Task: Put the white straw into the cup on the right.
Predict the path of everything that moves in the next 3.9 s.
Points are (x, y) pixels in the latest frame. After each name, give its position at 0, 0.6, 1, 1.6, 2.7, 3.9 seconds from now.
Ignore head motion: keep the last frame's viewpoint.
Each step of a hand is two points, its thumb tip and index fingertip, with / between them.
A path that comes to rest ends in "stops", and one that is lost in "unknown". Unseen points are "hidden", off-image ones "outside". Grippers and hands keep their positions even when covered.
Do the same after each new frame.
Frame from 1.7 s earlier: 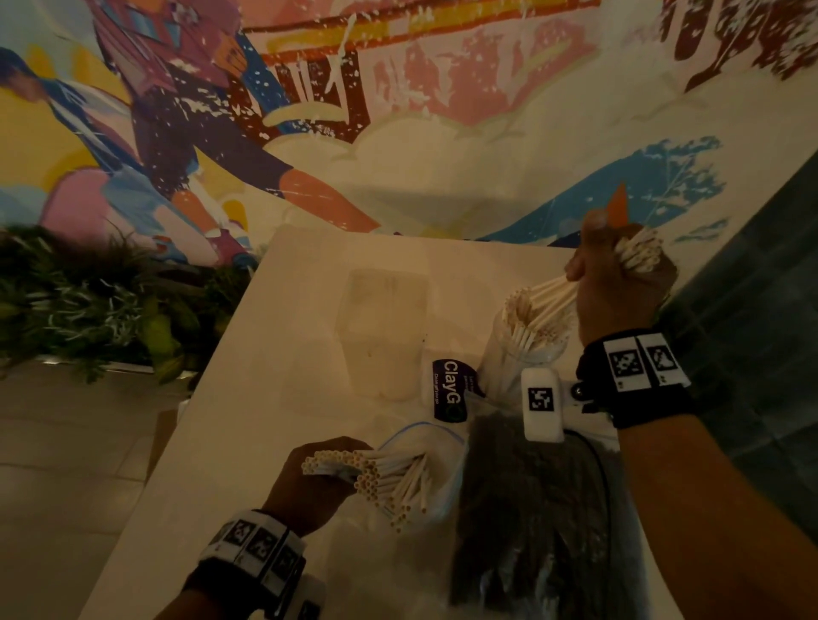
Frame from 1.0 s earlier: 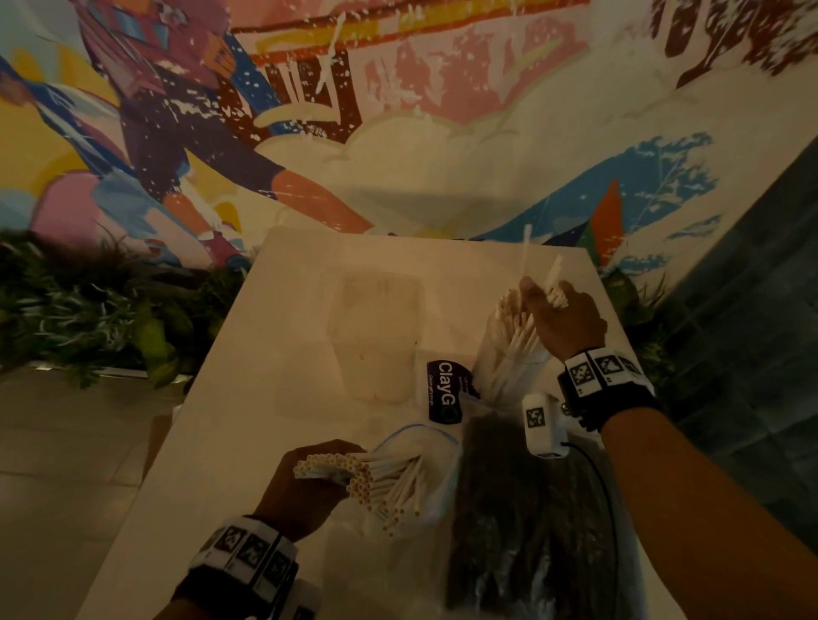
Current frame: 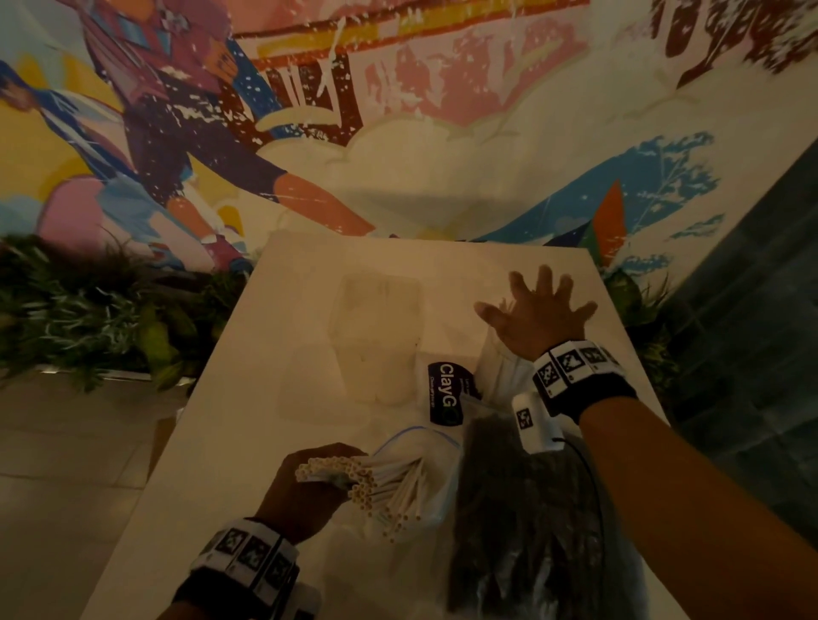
bundle of white paper straws: (366, 482) (365, 480) (367, 477) (345, 469) stops
small bunch of white straws: hidden hidden hidden (405, 485) (466, 449) (585, 280)
right hand: (485, 301)/(516, 279) (479, 300)/(516, 245) (402, 549)/(400, 436) (381, 487)/(382, 465) (417, 430)/(453, 454) (602, 203)/(563, 246)

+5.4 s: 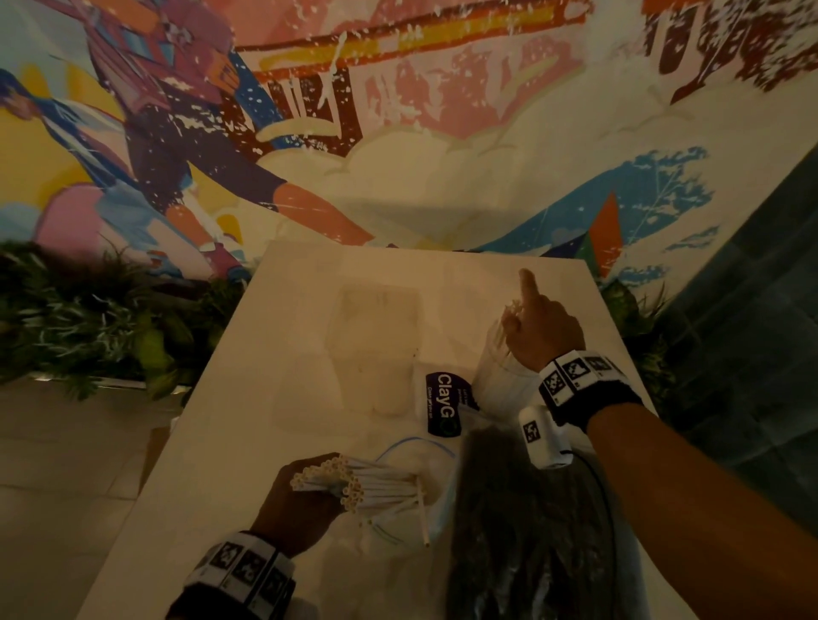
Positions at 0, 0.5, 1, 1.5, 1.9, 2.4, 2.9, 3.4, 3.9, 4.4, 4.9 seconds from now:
clear plastic zip bag: (387, 532) (387, 537) (382, 555) (387, 550) (389, 542) (391, 544) (389, 545) (390, 547) (391, 545) (397, 539) (396, 537)
small bunch of white straws: hidden hidden hidden hidden (416, 479) (442, 467) (421, 454) (448, 452) (456, 474) (525, 423) (613, 271)
left hand: (352, 493)/(371, 465) (352, 491)/(367, 479) (370, 492)/(380, 465) (385, 515)/(375, 436) (381, 494)/(379, 457) (382, 492)/(382, 474) (377, 494)/(377, 479) (380, 497)/(379, 476) (373, 500)/(378, 471) (373, 500)/(374, 475) (370, 499)/(373, 478)
right hand: (508, 312)/(522, 281) (487, 319)/(512, 262) (370, 520)/(388, 431) (386, 486)/(376, 448) (391, 470)/(385, 466) (413, 457)/(424, 461) (378, 441)/(384, 400) (421, 438)/(421, 447) (423, 473)/(430, 486) (495, 424)/(531, 422) (581, 240)/(622, 240)

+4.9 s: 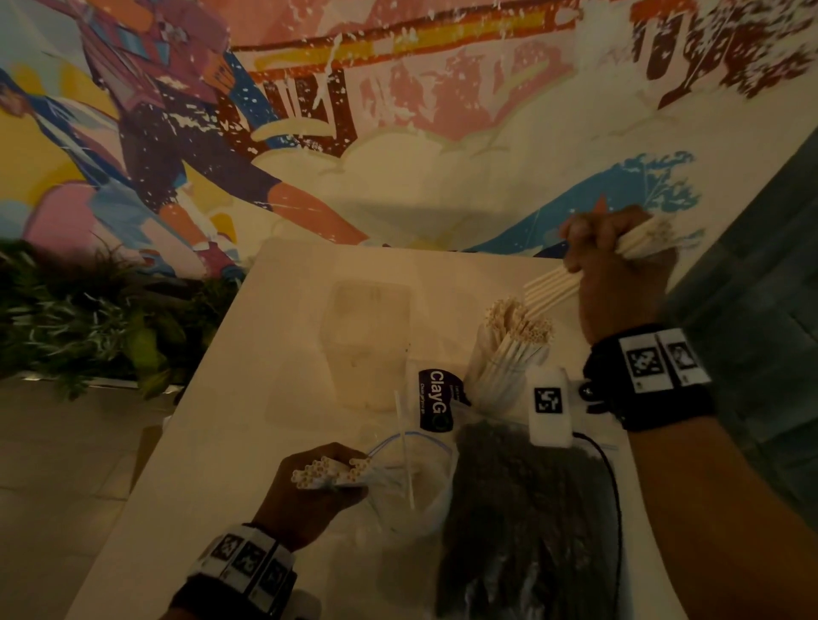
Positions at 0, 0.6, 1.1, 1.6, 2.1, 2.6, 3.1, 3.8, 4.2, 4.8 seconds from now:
small bunch of white straws: (596, 266) (566, 297) (528, 324) hidden hidden hidden hidden hidden hidden hidden
small bunch of white straws: hidden hidden hidden hidden hidden hidden hidden (446, 438) (442, 447) (496, 433)
right hand: (566, 237)/(603, 236) (532, 286)/(550, 284) (540, 256)/(585, 230) (519, 270)/(534, 243) (492, 310)/(508, 286) (392, 427)/(406, 385) (365, 492)/(360, 424) (426, 436)/(425, 444) (400, 438)/(415, 464) (503, 361)/(490, 406)

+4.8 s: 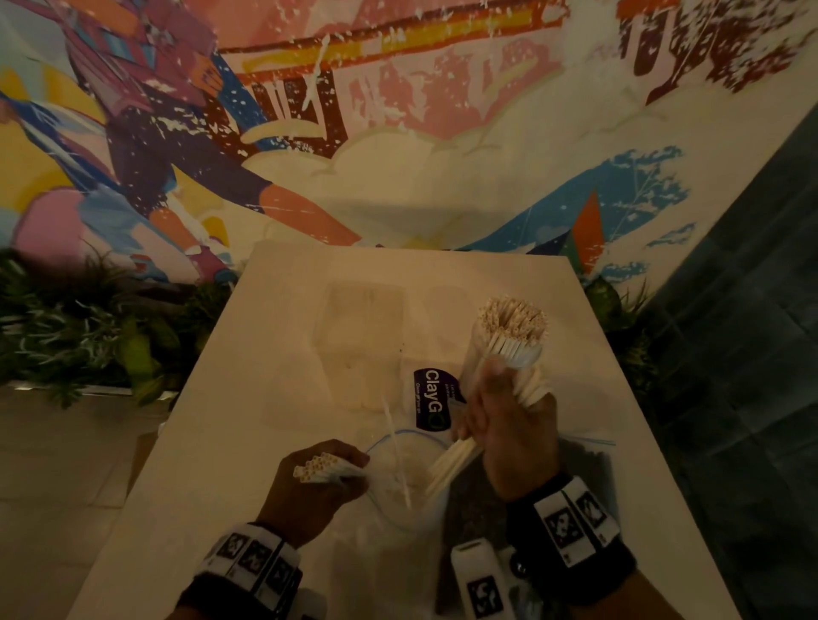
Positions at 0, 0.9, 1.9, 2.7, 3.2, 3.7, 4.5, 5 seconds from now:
bundle of white paper straws: (327, 469) (323, 473) (322, 471) (324, 475) (346, 455) (363, 452) (355, 459) (354, 459)
small bunch of white straws: (489, 431) (572, 269) (504, 315) hidden hidden hidden hidden hidden
small bunch of white straws: hidden hidden hidden hidden hidden (388, 445) (405, 451) (433, 449)
left hand: (368, 483)/(364, 465) (362, 481)/(362, 469) (363, 484)/(361, 465) (360, 487)/(361, 475) (374, 468)/(375, 452) (379, 472)/(363, 467) (383, 470)/(365, 455) (383, 470)/(365, 455)
right hand: (494, 358)/(483, 404) (596, 201)/(582, 221) (485, 303)/(506, 295) (393, 410)/(403, 399) (384, 464)/(370, 428) (361, 455)/(368, 445) (367, 460)/(367, 452) (405, 456)/(402, 464)

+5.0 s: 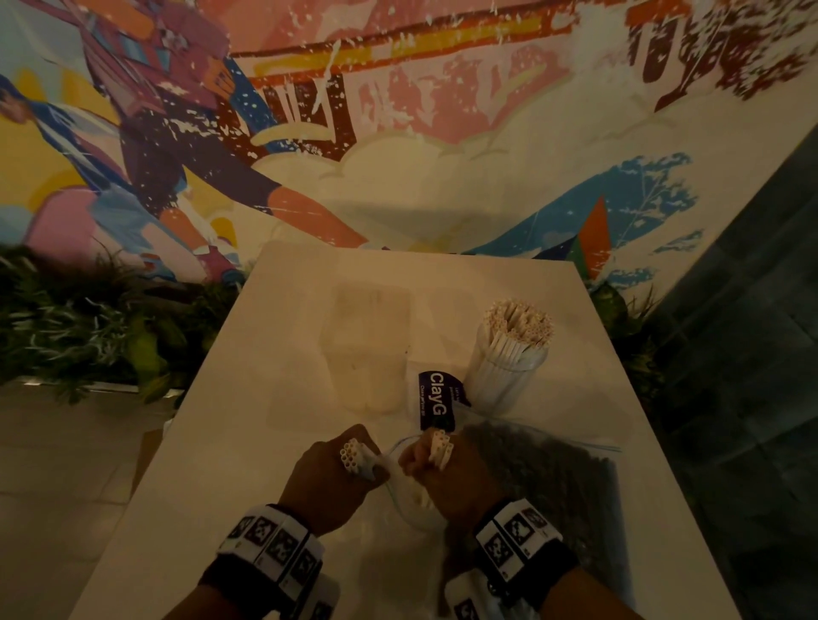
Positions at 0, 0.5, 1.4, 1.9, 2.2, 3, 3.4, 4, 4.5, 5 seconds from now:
bundle of white paper straws: (359, 459) (355, 459) (353, 463) (352, 461) (352, 459) (352, 461) (351, 469) (429, 421) (417, 443) (395, 446)
clear plastic zip bag: (396, 529) (397, 526) (398, 524) (398, 521) (398, 520) (398, 521) (383, 543) (387, 525) (378, 529) (379, 530)
small bunch of white straws: (437, 451) (457, 432) (566, 294) (535, 315) hidden hidden hidden hidden hidden hidden
left hand: (388, 470)/(370, 456) (386, 470)/(370, 453) (387, 462)/(341, 475) (377, 455)/(367, 464) (353, 429)/(375, 433) (378, 471)/(363, 459) (375, 487)/(379, 479) (368, 489)/(348, 429) (357, 511)/(338, 460) (385, 484)/(341, 398)
right hand: (410, 457)/(406, 465) (430, 440)/(443, 438) (535, 288)/(548, 282) (529, 260)/(600, 228) (490, 298)/(502, 300) (424, 365)/(439, 315) (314, 483)/(320, 447) (405, 431)/(412, 429) (389, 466)/(386, 466) (344, 495)/(356, 445)

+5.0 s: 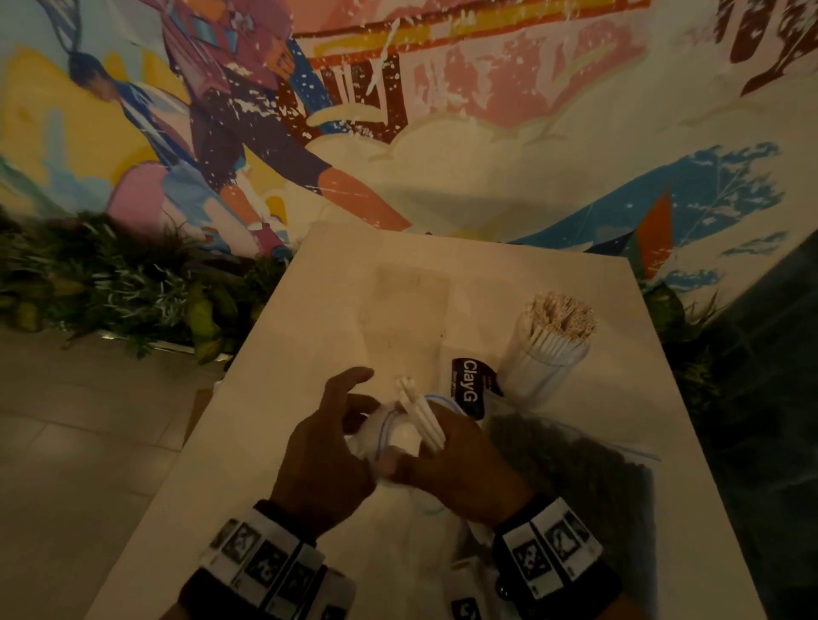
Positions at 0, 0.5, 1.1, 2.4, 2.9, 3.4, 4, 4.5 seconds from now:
bundle of white paper straws: (424, 422) (466, 419) (560, 418) (508, 423) (490, 430) (469, 489) (522, 485) (743, 210)
clear plastic zip bag: (403, 499) (410, 477) (417, 470) (384, 483) (369, 482) (357, 470) (376, 461) (376, 461)
left hand: (411, 458)/(376, 371) (400, 467)/(405, 356) (333, 380)/(309, 395) (291, 424)/(319, 474) (271, 420)/(260, 446) (264, 442)/(266, 461) (290, 428)/(264, 425) (564, 375)/(520, 291)
right hand: (372, 461)/(387, 417) (424, 416)/(422, 427) (509, 404)/(513, 403) (461, 418)/(460, 414) (454, 433)/(468, 452) (428, 496)/(440, 514) (475, 494)/(492, 508) (719, 164)/(682, 212)

